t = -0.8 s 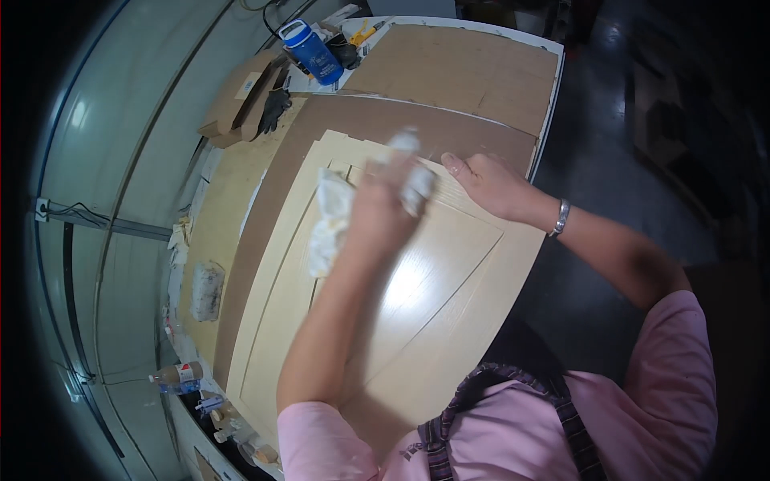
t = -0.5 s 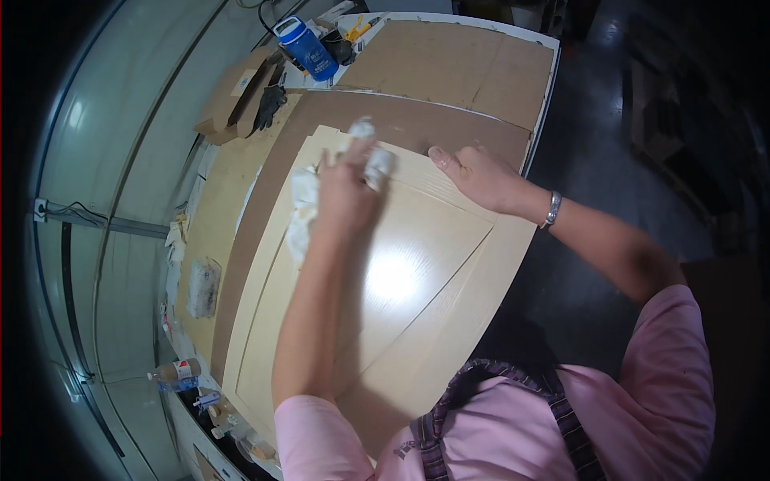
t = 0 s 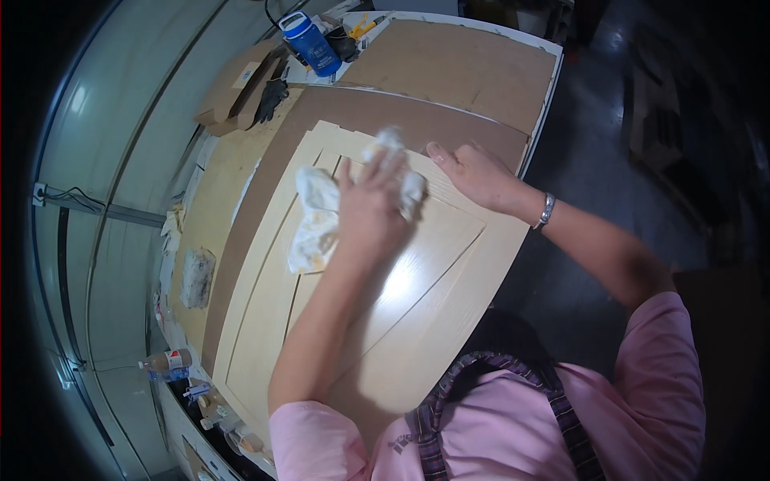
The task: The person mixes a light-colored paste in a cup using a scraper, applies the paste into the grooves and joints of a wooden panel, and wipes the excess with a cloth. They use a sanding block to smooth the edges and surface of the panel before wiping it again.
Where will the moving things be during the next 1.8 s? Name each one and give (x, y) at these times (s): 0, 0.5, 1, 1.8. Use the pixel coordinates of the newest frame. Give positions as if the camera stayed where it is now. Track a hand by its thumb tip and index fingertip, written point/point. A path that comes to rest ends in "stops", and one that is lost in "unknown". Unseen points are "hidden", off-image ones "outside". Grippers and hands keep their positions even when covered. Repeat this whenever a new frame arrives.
white wiping cloth: (349, 202) (297, 194) (359, 195) (416, 264)
left hand: (393, 189)/(391, 164) (348, 166)/(340, 147) (405, 186)/(409, 155) (447, 271)/(455, 236)
right hand: (425, 150)/(460, 187) (413, 154)/(449, 191) (422, 139)/(453, 181) (424, 133)/(443, 162)

